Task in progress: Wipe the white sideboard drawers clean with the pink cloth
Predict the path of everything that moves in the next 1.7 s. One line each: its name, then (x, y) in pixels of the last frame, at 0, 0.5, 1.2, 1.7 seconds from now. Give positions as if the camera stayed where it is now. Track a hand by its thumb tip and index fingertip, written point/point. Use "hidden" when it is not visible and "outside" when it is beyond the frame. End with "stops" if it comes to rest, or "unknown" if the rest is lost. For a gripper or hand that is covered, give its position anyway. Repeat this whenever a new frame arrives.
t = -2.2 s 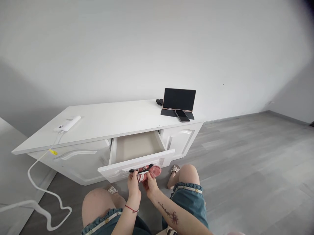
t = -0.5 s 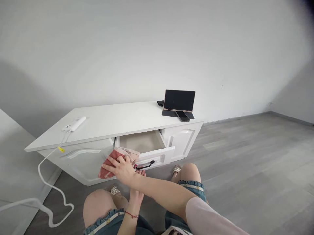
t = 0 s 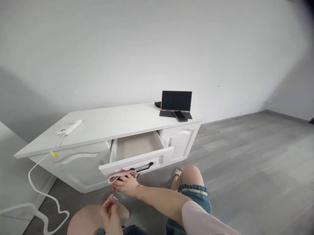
pink cloth: (121, 175) (156, 166) (147, 153) (138, 155)
left hand: (116, 199)/(111, 200) (142, 164)/(142, 168) (142, 168)/(140, 165) (142, 169)/(138, 164)
right hand: (117, 189)/(113, 188) (149, 176)/(148, 176) (145, 162)/(138, 160) (136, 165)/(130, 164)

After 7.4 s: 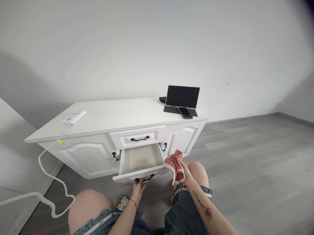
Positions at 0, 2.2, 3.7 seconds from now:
pink cloth: (176, 166) (150, 163) (144, 157)
right hand: (176, 159)/(172, 160) (156, 170)/(150, 163) (149, 162)/(143, 157)

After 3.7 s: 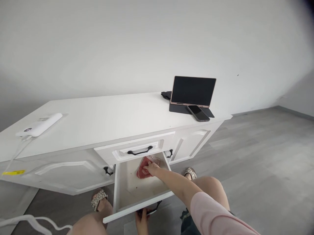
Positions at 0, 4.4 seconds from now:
pink cloth: (145, 168) (152, 199)
white drawer with black handle: (142, 195) (138, 201)
left hand: (143, 203)/(142, 207) (145, 212)/(141, 210)
right hand: (151, 175)/(144, 168) (155, 212)/(147, 212)

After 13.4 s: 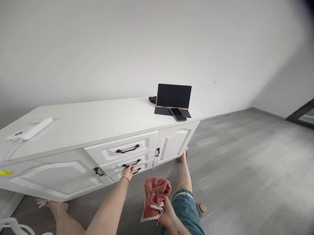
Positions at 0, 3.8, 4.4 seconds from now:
pink cloth: hidden (137, 146) (144, 148)
left hand: (132, 164)/(129, 165) (133, 140)/(133, 139) (132, 147)/(135, 142)

